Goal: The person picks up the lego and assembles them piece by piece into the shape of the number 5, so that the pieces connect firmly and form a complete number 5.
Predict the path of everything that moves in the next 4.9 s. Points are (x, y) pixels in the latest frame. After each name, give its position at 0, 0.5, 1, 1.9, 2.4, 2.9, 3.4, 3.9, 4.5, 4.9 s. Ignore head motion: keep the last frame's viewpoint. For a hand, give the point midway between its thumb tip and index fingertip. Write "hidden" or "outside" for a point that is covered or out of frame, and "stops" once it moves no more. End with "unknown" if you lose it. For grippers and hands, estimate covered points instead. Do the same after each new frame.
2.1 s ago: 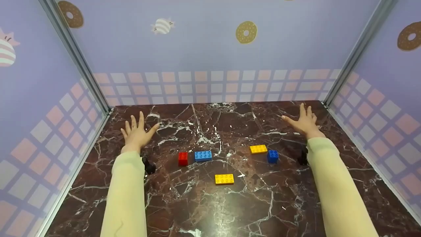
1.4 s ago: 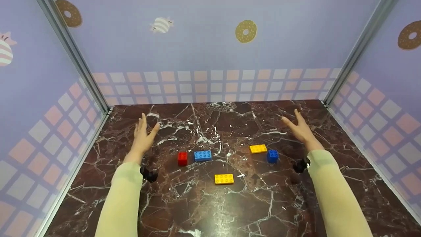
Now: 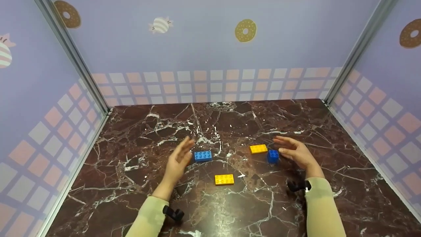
dark blue square lego brick: (273, 156) (273, 156) (273, 156) (273, 156) (272, 156) (262, 155) (246, 157) (235, 165) (229, 172) (229, 174)
left hand: (187, 142) (211, 160) (219, 172) stops
right hand: (274, 141) (272, 147) (272, 151) (271, 151) (270, 151) (261, 151) (245, 154) (235, 161) (229, 169) (229, 171)

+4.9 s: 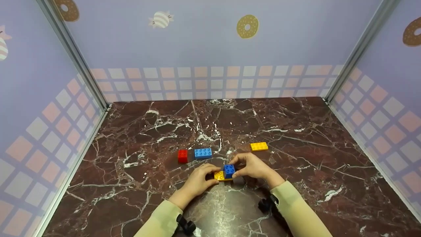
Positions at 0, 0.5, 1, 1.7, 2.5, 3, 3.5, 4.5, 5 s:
left hand: (218, 172) (218, 172) (218, 172) (218, 171) (218, 172) (217, 170) (215, 165) (205, 151) (206, 155)

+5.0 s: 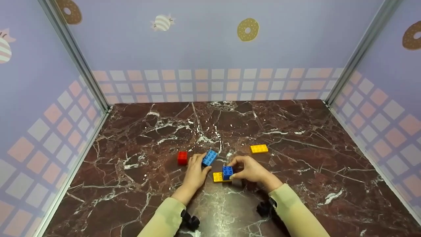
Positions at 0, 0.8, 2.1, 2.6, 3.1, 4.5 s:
light blue long lego brick: (210, 157) (212, 156) (223, 164) stops
left hand: (206, 157) (206, 155) (215, 161) stops
right hand: (227, 170) (227, 168) (227, 167) (227, 166) (228, 161) (228, 162)

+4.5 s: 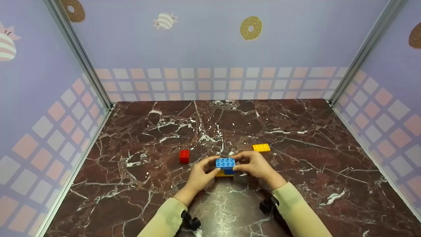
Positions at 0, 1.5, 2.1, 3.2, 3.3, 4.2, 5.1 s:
left hand: (218, 161) (218, 160) (218, 160) (217, 159) (216, 158) (209, 151) (182, 141)

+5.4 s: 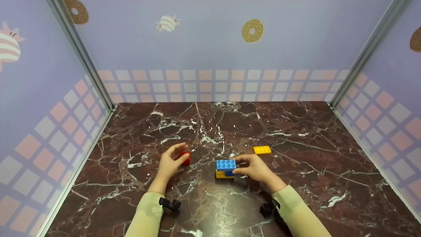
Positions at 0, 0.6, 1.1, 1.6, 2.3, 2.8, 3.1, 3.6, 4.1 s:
red square lego brick: (186, 159) (185, 157) (186, 157) (190, 156) (202, 155) (211, 156) (216, 157) (220, 159) (220, 159)
left hand: (185, 146) (185, 152) (186, 154) (190, 151) (201, 152) (211, 153) (214, 153) (219, 156) (219, 156)

